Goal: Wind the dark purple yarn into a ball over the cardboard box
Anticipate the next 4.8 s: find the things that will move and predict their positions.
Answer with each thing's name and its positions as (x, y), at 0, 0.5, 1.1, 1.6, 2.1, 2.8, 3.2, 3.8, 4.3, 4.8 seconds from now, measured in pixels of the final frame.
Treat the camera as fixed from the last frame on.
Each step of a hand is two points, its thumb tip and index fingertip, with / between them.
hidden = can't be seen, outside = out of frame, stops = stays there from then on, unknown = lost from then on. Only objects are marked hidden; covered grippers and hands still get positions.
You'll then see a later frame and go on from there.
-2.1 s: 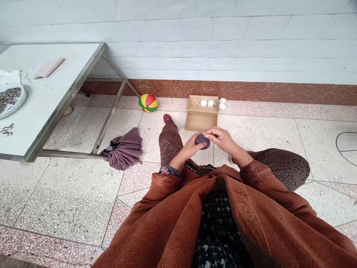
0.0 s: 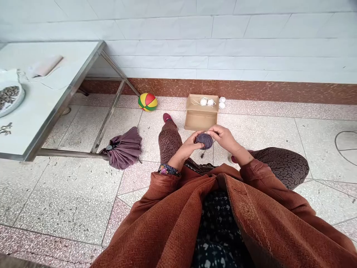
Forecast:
dark purple yarn ball: (204, 141) (201, 138) (209, 133) (203, 122) (209, 126) (211, 132) (201, 126) (204, 127) (204, 130) (208, 132)
small tangled purple yarn clump: (202, 155) (205, 157) (231, 149) hidden hidden (215, 150) (213, 152) (201, 154) (198, 158) (207, 160)
left hand: (205, 145)/(205, 132) (204, 144)/(201, 131) (209, 138)/(210, 121) (206, 126)/(205, 115) (207, 129)/(210, 120) (211, 138)/(213, 122) (206, 129)/(203, 120) (202, 129)/(204, 122) (208, 132)/(205, 123) (207, 134)/(212, 122)
right hand: (207, 132)/(208, 136) (204, 134)/(204, 138) (211, 118)/(211, 123) (208, 133)/(208, 136) (211, 129)/(212, 133) (211, 123)/(212, 127) (208, 132)/(207, 134) (209, 125)/(210, 128) (207, 135)/(208, 137) (212, 131)/(213, 134)

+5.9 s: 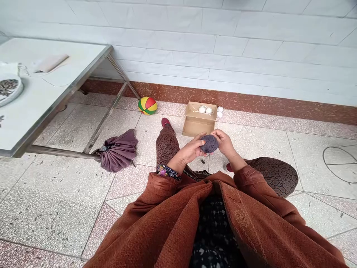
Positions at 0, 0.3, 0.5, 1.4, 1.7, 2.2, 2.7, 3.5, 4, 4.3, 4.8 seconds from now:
dark purple yarn ball: (209, 143) (199, 137) (198, 138) (199, 131) (210, 141) (208, 148) (200, 137) (207, 147) (199, 138) (207, 143) (207, 146)
small tangled purple yarn clump: (203, 161) (203, 153) (204, 157) (206, 162) (206, 161) (207, 163) (208, 165) (206, 164) stops
left hand: (206, 142)/(209, 133) (201, 139)/(200, 132) (203, 143)/(198, 134) (206, 139)/(200, 123) (208, 144)/(210, 126) (210, 153)/(209, 133) (206, 143)/(201, 126) (207, 151)/(210, 134) (203, 147)/(199, 127) (204, 147)/(208, 128) (207, 151)/(208, 130)
right hand: (210, 134)/(210, 138) (203, 148)/(204, 152) (204, 147)/(204, 149) (205, 133)/(206, 136) (208, 130)/(209, 135) (208, 137)/(210, 140) (207, 138)/(208, 142) (209, 134)/(211, 138) (204, 146)/(205, 149) (208, 133)/(210, 137) (207, 133)/(208, 137)

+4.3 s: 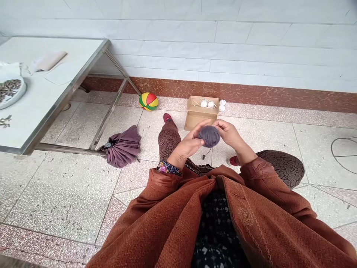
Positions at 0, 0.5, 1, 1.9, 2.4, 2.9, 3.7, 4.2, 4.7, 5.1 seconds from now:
dark purple yarn ball: (209, 136) (209, 139) (207, 139) (198, 127) (205, 133) (211, 144) (200, 133) (206, 137) (202, 136) (199, 128)
small tangled purple yarn clump: (204, 157) (206, 158) (208, 159) (208, 157) (211, 161) (204, 157) (212, 154) (206, 156) (207, 155) (209, 156)
left hand: (207, 141)/(210, 121) (209, 144)/(210, 123) (209, 146)/(208, 124) (200, 131)/(197, 117) (205, 141)/(208, 125) (211, 151)/(214, 130) (204, 137)/(202, 124) (206, 141)/(208, 130) (207, 141)/(205, 130) (199, 133)/(201, 121)
right hand: (210, 126)/(212, 130) (209, 126)/(211, 130) (208, 128)/(210, 132) (206, 136)/(207, 140) (209, 134)/(211, 137) (210, 132)/(211, 135) (208, 142)/(211, 145) (211, 131)/(213, 137) (207, 135)/(208, 138) (208, 134)/(209, 138)

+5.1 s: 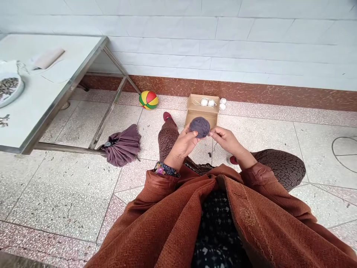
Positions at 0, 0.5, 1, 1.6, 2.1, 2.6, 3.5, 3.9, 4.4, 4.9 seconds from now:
dark purple yarn ball: (199, 127) (210, 138) (205, 131) (200, 122) (200, 128) (203, 134) (207, 137) (206, 136) (202, 131) (204, 132)
small tangled purple yarn clump: (210, 155) (211, 155) (211, 141) (219, 142) (216, 139) (218, 141) hidden hidden hidden (213, 143)
left hand: (200, 132)/(201, 120) (208, 139)/(211, 122) unknown
right hand: (208, 133)/(210, 137) (210, 124)/(212, 129) (208, 126)/(209, 128) (210, 129)/(210, 133) (207, 132)/(208, 135) (207, 132)/(210, 135) (213, 130)/(210, 126) (212, 137)/(211, 137) (216, 141)/(213, 134) (207, 137)/(205, 139)

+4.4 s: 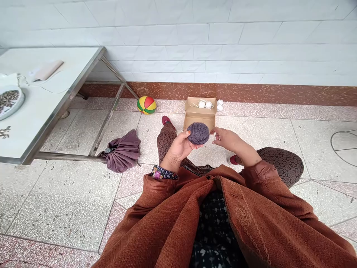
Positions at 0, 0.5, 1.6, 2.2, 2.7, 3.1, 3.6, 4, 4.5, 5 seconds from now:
dark purple yarn ball: (198, 133) (200, 134) (206, 146) (202, 144) (191, 133) (182, 124) (185, 126) (178, 126) (173, 127) (171, 123)
small tangled purple yarn clump: hidden (210, 145) (220, 147) (216, 141) (221, 138) (221, 134) (225, 128) (222, 132) (220, 128) (231, 122)
left hand: (190, 132)/(199, 130) (194, 132)/(201, 132) (204, 147)/(212, 136) (198, 145)/(208, 133) (181, 132)/(192, 119) (173, 125)/(182, 114) (177, 126)/(184, 116) (170, 126)/(179, 114) (166, 128)/(172, 117) (164, 125)/(171, 118)
right hand: (214, 143)/(211, 136) (204, 139)/(202, 141) (212, 131)/(212, 135) (219, 132)/(221, 132) (220, 134)/(223, 135) (220, 135)/(222, 136) (229, 128)/(228, 128) (218, 134)/(220, 131) (217, 132)/(220, 128) (236, 122)/(238, 125)

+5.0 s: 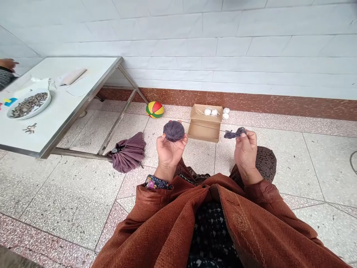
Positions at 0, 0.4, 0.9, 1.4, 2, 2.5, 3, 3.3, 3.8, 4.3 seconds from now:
dark purple yarn ball: (173, 131) (163, 129) (154, 126) (203, 139) (201, 147) (195, 139) (182, 130) (182, 130) (189, 140) (183, 140)
small tangled purple yarn clump: (234, 133) (225, 137) (241, 136) (241, 135) (240, 135) (218, 146) (201, 154) (198, 153) (211, 145) (212, 147)
left hand: (166, 132)/(174, 126) (155, 131)/(162, 125) (145, 128)/(152, 124) (198, 139)/(203, 128) (202, 153)/(205, 137) (194, 141)/(195, 128) (175, 130)/(188, 124) (176, 130)/(188, 125) (187, 144)/(192, 130) (175, 140)/(188, 130)
right hand: (239, 134)/(241, 137) (230, 137)/(234, 137) (252, 127)/(250, 131) (208, 129)/(202, 126) (207, 134)/(207, 138) (203, 152)/(205, 151) (201, 155)/(200, 142) (196, 159)/(195, 152) (212, 147)/(210, 145) (211, 147)/(211, 150)

